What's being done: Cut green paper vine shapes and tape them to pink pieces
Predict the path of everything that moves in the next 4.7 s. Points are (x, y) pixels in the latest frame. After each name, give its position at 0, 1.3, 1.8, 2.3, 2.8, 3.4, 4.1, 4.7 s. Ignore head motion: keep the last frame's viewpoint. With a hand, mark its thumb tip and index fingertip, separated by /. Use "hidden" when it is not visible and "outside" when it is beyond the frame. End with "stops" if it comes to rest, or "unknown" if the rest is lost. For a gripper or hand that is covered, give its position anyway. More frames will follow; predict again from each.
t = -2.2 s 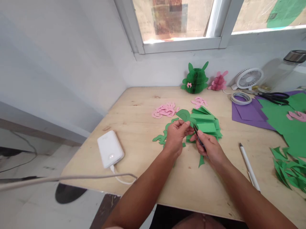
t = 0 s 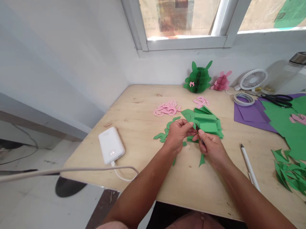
small thread snips: (199, 134) (213, 128) (217, 127) (224, 127) (227, 129) (221, 128) (219, 127) (218, 127)
small green paper piece with vine outline: (190, 117) (199, 126) (205, 125) (208, 127) (210, 125) (203, 128) (200, 125) (200, 125)
left hand: (196, 122)/(189, 128) (203, 131)/(196, 135) (203, 133)/(199, 132) (199, 134)/(199, 133) (204, 127)/(204, 138) (199, 124)/(196, 131) (196, 123)/(191, 126) (196, 125)/(192, 126)
right hand: (198, 129)/(194, 141) (201, 130)/(203, 134) (205, 128)/(207, 132) (211, 126)/(215, 130) (213, 126)/(218, 128) (209, 128)/(208, 125) (207, 126)/(210, 130) (206, 126)/(209, 130)

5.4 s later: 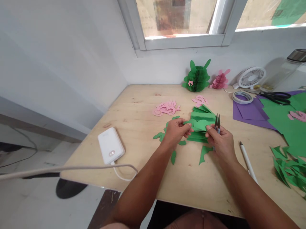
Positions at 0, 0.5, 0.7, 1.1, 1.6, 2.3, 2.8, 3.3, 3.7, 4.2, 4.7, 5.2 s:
small thread snips: (218, 125) (205, 132) (200, 135) (199, 134) (200, 135) (201, 135) (201, 135) (200, 135) (200, 135) (211, 129) (215, 125) (215, 125)
small green paper piece with vine outline: (199, 125) (196, 120) (198, 119) (199, 118) (200, 119) (200, 119) (200, 119) (200, 119) (199, 119) (199, 130) stops
left hand: (193, 125)/(191, 127) (190, 120)/(188, 123) (192, 122)/(190, 123) (193, 122)/(190, 123) (195, 122)/(191, 126) (196, 123)/(192, 127) (196, 124)/(192, 127) (196, 124)/(192, 127) (192, 122)/(190, 124) (196, 133)/(194, 134) (201, 133)/(197, 131) (199, 134)/(197, 134)
right hand: (205, 124)/(208, 128) (204, 128)/(196, 135) (199, 128)/(192, 139) (198, 127)/(194, 138) (199, 127)/(192, 138) (199, 127)/(192, 138) (199, 127)/(193, 138) (198, 127)/(193, 138) (199, 128)/(193, 139) (202, 129)/(201, 129) (202, 128)/(204, 131) (203, 126)/(206, 130)

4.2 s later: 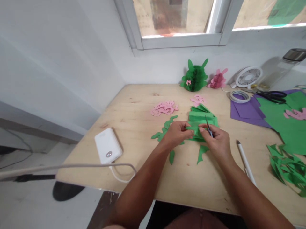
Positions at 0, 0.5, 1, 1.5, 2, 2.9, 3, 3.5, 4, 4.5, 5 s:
small thread snips: (209, 128) (213, 125) (213, 125) (218, 126) (217, 127) (199, 132) (198, 132) (196, 134) (198, 139) (198, 137) (200, 139)
small green paper piece with vine outline: (197, 130) (198, 130) (198, 131) (200, 126) (196, 122) (187, 120) stops
left hand: (194, 132)/(192, 133) (199, 133)/(195, 130) (197, 134)/(195, 134) (201, 132)/(197, 132) (198, 126)/(195, 127) (188, 121)/(184, 122) (187, 121)/(184, 122) (186, 120)/(183, 121) (187, 120)/(183, 123) stops
right hand: (200, 129)/(199, 129) (200, 127)/(202, 130) (201, 126)/(204, 129) (206, 124)/(212, 130) (203, 125)/(212, 134) (198, 126)/(194, 136) (197, 127)/(194, 138) (194, 129)/(192, 139) (193, 130)/(190, 141) stops

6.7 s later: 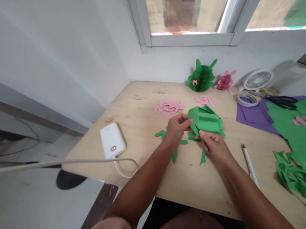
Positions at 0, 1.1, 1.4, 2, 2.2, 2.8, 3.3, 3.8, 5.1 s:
small thread snips: (199, 134) (199, 133) (199, 133) (198, 133) (198, 133) (198, 133) (198, 133) (198, 133) (223, 126)
small green paper piece with vine outline: (194, 120) (194, 119) (194, 120) (194, 120) (194, 119) (194, 119) (194, 119) (194, 119) (209, 127)
left hand: (195, 120)/(192, 122) (196, 119)/(192, 123) (195, 120)/(191, 123) (195, 120)/(192, 122) (195, 120)/(192, 122) (195, 120)/(192, 123) (196, 120)/(191, 123) (196, 120)/(191, 124) (207, 134)/(204, 136)
right hand: (198, 131)/(196, 141) (198, 131)/(196, 141) (198, 131)/(196, 141) (198, 132)/(196, 140) (198, 132)/(196, 140) (198, 132)/(197, 140) (197, 132)/(196, 140) (198, 132)/(197, 140) (211, 126)/(213, 131)

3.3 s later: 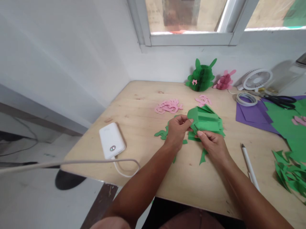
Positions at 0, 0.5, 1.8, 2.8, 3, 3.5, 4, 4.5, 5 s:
small thread snips: (197, 132) (198, 132) (223, 126) (224, 127) (225, 126) (222, 127) (223, 127) (221, 126) (224, 126)
small green paper piece with vine outline: (193, 119) (193, 119) (209, 126) (208, 127) (206, 125) (202, 127) (202, 128) (205, 130) (205, 127)
left hand: (195, 120)/(191, 123) (195, 119)/(190, 123) (207, 133)/(203, 135) (199, 128)/(203, 129) (188, 125)/(196, 116) (192, 113)/(194, 123) (200, 131)/(197, 132) (201, 131)/(199, 130) (198, 128)/(198, 129)
right hand: (197, 132)/(195, 140) (198, 132)/(196, 140) (210, 125)/(213, 130) (214, 125)/(221, 137) (213, 125)/(221, 136) (210, 126)/(217, 135) (211, 125)/(216, 130) (209, 126)/(214, 131) (215, 122)/(213, 127)

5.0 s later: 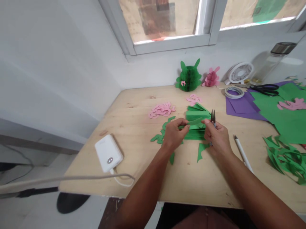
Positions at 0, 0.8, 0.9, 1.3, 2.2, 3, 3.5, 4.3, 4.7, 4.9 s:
small thread snips: (213, 121) (209, 122) (210, 123) (209, 123) (207, 123) (211, 122) (203, 129) (195, 134) stops
small green paper piece with vine outline: (196, 124) (194, 123) (194, 123) (193, 121) (195, 124) (196, 122) (189, 118) stops
left hand: (189, 126)/(190, 128) (189, 123)/(186, 122) (191, 123)/(186, 122) (196, 126)/(190, 128) (193, 124)/(190, 124) (196, 126)/(192, 128) (188, 121)/(184, 122) (185, 119)/(182, 121) (187, 122)/(184, 123) (187, 122)/(184, 123)
right hand: (203, 119)/(204, 124) (198, 124)/(203, 128) (199, 123)/(205, 127) (197, 125)/(204, 129) (196, 126)/(200, 128) (201, 122)/(203, 126) (203, 122)/(195, 129) (192, 127)/(187, 137) stops

